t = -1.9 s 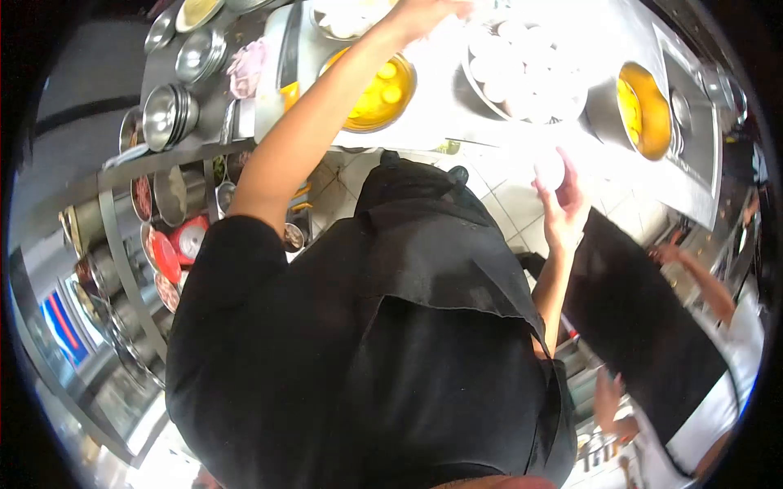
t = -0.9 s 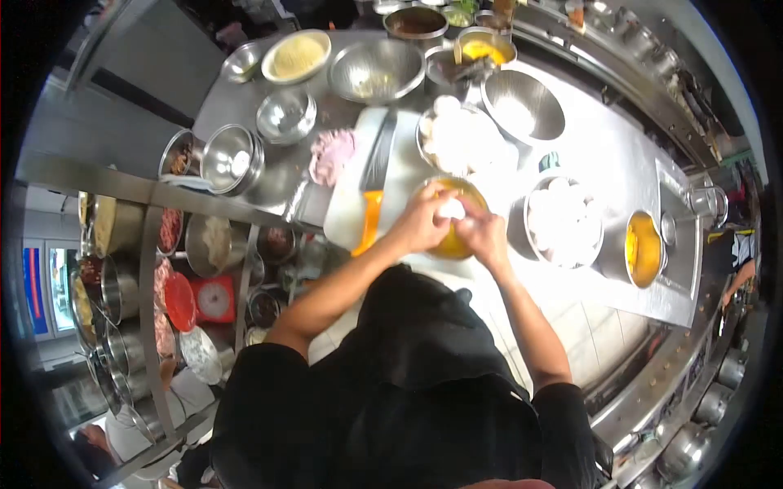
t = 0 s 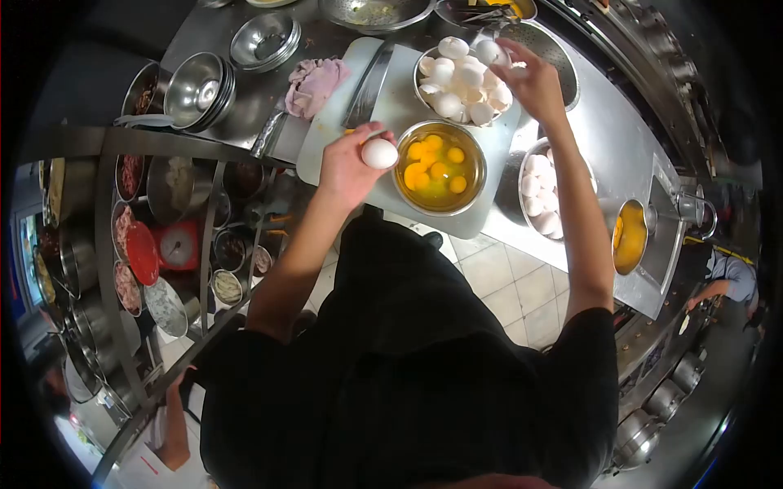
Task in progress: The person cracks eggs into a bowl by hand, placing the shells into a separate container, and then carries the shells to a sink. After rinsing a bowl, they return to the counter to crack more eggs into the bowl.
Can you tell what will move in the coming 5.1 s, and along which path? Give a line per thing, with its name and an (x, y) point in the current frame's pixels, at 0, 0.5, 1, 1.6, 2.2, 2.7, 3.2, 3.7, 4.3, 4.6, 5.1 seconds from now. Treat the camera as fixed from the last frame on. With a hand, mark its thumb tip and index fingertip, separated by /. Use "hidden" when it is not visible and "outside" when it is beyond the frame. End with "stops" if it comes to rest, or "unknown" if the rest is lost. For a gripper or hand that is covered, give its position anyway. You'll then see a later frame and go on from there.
steel bowl for eggshells: (462, 86) (462, 86) (462, 86) (462, 86) (462, 86) (457, 84) (469, 68) (649, 180) (687, 283) (702, 271) (718, 188)
white egg: (517, 70) (511, 103) (501, 149) (476, 174) (490, 172) (555, 253) (592, 313) (611, 352) (621, 380) (647, 366) (678, 322)
white egg: (379, 153) (385, 142) (446, 141) (457, 158) (465, 147) hidden hidden hidden hidden hidden hidden
left hand: (367, 129)/(377, 122) (386, 150)/(392, 123) (445, 152)/(451, 125) (454, 162)/(468, 139) (460, 162)/(481, 120) (423, 80)/(422, 85) (429, 64)/(435, 61) (649, 193)/(647, 185) (691, 281)/(688, 279) (704, 268)/(703, 265) (732, 192)/(729, 188)
right hand: (496, 62)/(500, 35) (475, 55)/(465, 29) (480, 155)/(499, 123) (462, 169)/(468, 150) (476, 161)/(480, 134) (481, 106)/(480, 80) (571, 189)/(589, 169) (613, 344)/(615, 338) (625, 372)/(621, 372) (649, 357)/(646, 359) (679, 314)/(675, 317)

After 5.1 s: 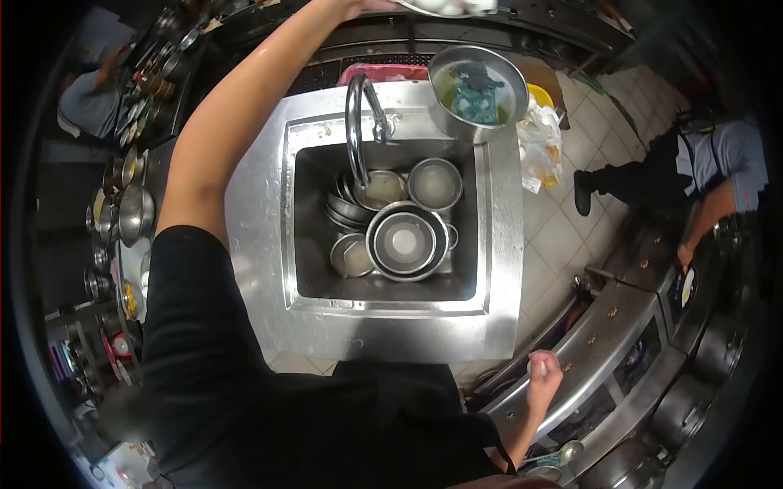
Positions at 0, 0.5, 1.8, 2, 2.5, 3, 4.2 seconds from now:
steel bowl for eggshells: (443, 5) (385, 39) (322, 251) (282, 296) (119, 277) (122, 256) (129, 253)
white egg: (540, 368) (429, 218) hidden hidden (308, 374) hidden (115, 306)
left hand: outside (360, 42)/(357, 35) (289, 307)/(286, 308) (257, 350)/(256, 347) (115, 307)/(119, 304) (115, 281)/(110, 275) (116, 310)/(115, 299)
right hand: (536, 351)/(532, 356) (423, 192)/(422, 185) (409, 114)/(408, 118) (409, 163)/(415, 161) (300, 370)/(305, 363) (209, 373)/(212, 370) (113, 306)/(113, 297)

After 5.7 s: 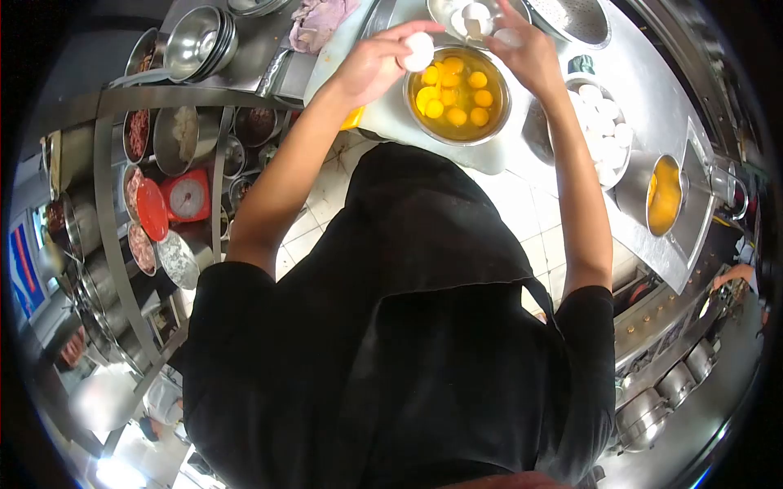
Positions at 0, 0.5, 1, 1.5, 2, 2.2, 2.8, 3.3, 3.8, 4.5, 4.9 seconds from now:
white egg: (508, 40) (509, 94) (499, 105) (497, 102) (514, 67) (537, 47) (621, 231) (605, 202) (612, 172) (491, 106) (498, 109)
white egg: (416, 51) (456, 82) (471, 84) (470, 79) (481, 37) (482, 20) hidden hidden hidden hidden hidden
white egg: hidden hidden hidden hidden hidden hidden hidden hidden (587, 123) (465, 89) (460, 84)
white egg: hidden hidden hidden hidden hidden hidden hidden hidden (559, 131) (433, 95) (434, 87)
left hand: (412, 51)/(436, 23) (466, 99)/(469, 65) (471, 89)/(484, 68) (456, 81)/(478, 61) (464, 44)/(484, 15) (490, 23)/outside (568, 152)/(579, 138) (565, 153)/(584, 141) (586, 129)/(593, 124) (462, 98)/(473, 73) (450, 88)/(465, 63)
right hand: (493, 34)/(495, 12) (484, 97)/(510, 60) (478, 96)/(481, 82) (481, 93)/(487, 69) (496, 55)/(506, 31) (518, 34)/(525, 18) (629, 216)/(636, 208) (614, 207)/(606, 180) (599, 173)/(623, 166) (472, 98)/(478, 75) (484, 98)/(482, 67)

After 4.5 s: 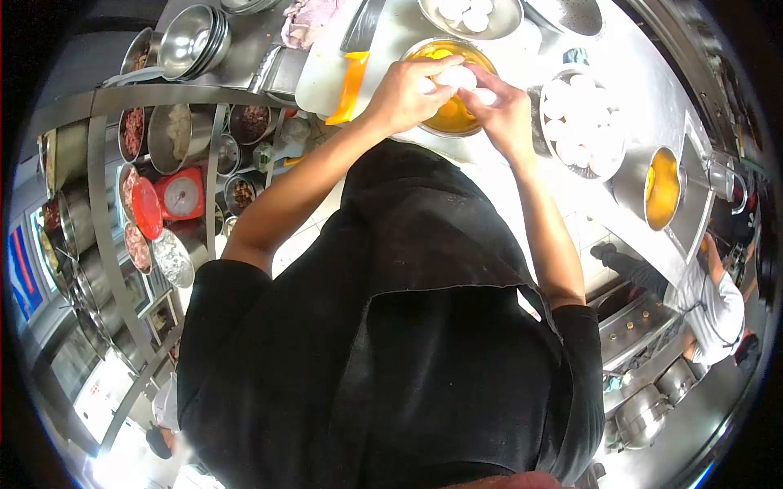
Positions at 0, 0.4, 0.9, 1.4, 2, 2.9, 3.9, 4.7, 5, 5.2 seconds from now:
white egg: (483, 97) (490, 99) (524, 65) (533, 83) (502, 96) (587, 238) (481, 91) (488, 93) (491, 94) (502, 100)
white egg: (425, 86) (426, 79) (416, 48) (459, 77) (448, 64) hidden hidden hidden hidden hidden
white egg: hidden hidden hidden hidden hidden hidden (415, 82) (416, 32) (428, 78) (452, 84)
left hand: (454, 88)/(464, 63) (442, 80)/(457, 55) (417, 51)/(426, 22) (460, 90)/(465, 60) (441, 65)/(462, 46) (573, 137)/(584, 132) (443, 83)/(448, 53) (415, 21)/(425, 6) (439, 78)/(448, 63) (449, 96)/(463, 66)
right hand: (464, 88)/(470, 66) (476, 89)/(473, 58) (514, 45)/(516, 34) (508, 91)/(519, 64) (488, 89)/(486, 58) (593, 224)/(596, 218) (458, 83)/(461, 63) (497, 32)/(507, 14) (480, 105)/(479, 75) (479, 103)/(508, 64)

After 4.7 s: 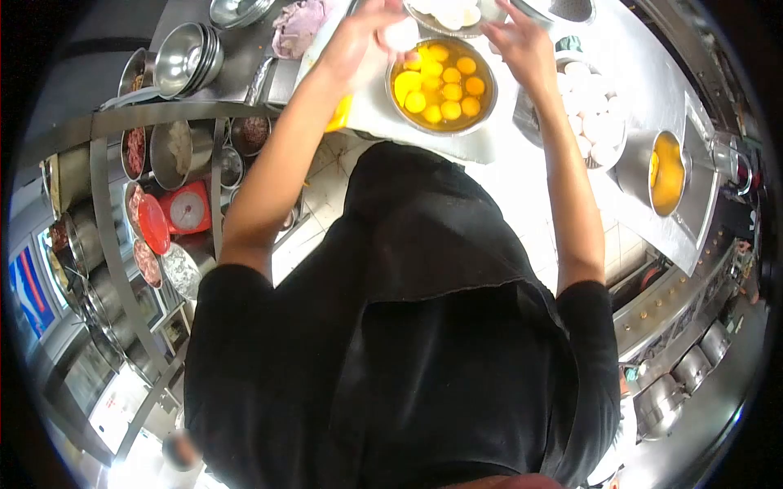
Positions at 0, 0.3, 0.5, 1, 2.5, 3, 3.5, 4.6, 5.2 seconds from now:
steel bowl of raw egg yolks: (442, 84) (442, 84) (442, 84) (442, 84) (447, 90) (456, 105) (571, 133) (703, 192) (550, 117)
white egg: (477, 88) (480, 89) (489, 95) (479, 93) (321, 63) (322, 65) (416, 85) (447, 118) (331, 97)
white egg: (399, 33) (416, 78) (441, 82) (450, 76) hidden hidden hidden hidden hidden
left hand: (396, 22)/(406, 6) (427, 78)/(435, 61) (440, 95)/(451, 63) (450, 82)/(463, 58) (317, 44)/(331, 46) (318, 48)/(334, 49) (406, 65)/(424, 66) (440, 102)/(456, 98) (326, 99)/(337, 78)
right hand: (483, 25)/(492, 6) (469, 102)/(466, 71) (465, 100)/(489, 56) (460, 88)/(464, 67) (462, 122)/(468, 122) (474, 139)/(478, 134) (593, 182)/(589, 170) (700, 221)/(722, 217) (562, 164)/(554, 163)

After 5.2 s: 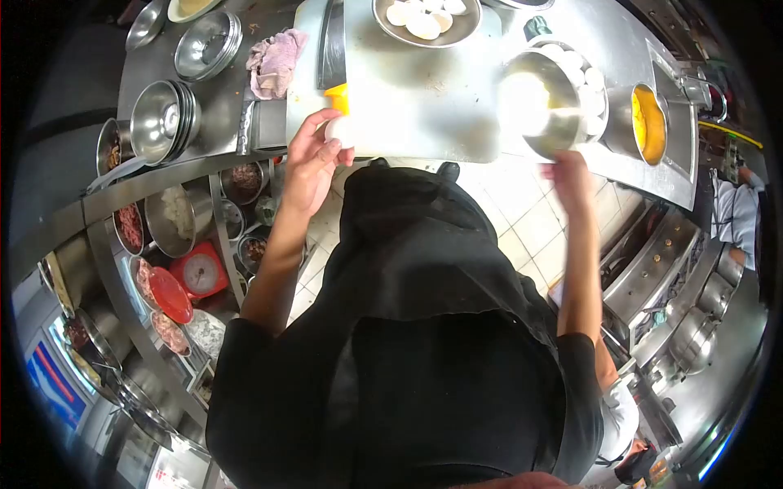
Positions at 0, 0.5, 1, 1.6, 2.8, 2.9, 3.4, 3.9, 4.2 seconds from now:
steel bowl of raw egg yolks: (542, 105) (443, 94) stops
white egg: (340, 132) (529, 170) (610, 188) (563, 103) (498, 83) (500, 61) (493, 80) (487, 95) (480, 96)
white egg: hidden hidden hidden (523, 92) (435, 79) (437, 63) hidden hidden hidden
left hand: (337, 136)/(340, 111) (534, 165)/(553, 125) (564, 111)/(582, 93) (532, 105)/(527, 76) (430, 90)/(437, 64) (437, 72)/(440, 45) (448, 101)/(442, 76) (454, 99)/(462, 74) (446, 95)/(454, 67)
right hand: (561, 147)/(553, 147) (554, 155)/(525, 139) (613, 194)/(606, 179) (554, 113)/(567, 88) (485, 79)/(475, 52) (484, 58)/(476, 30) (493, 81)/(481, 63) (486, 85)/(473, 74) (461, 96)/(454, 70)

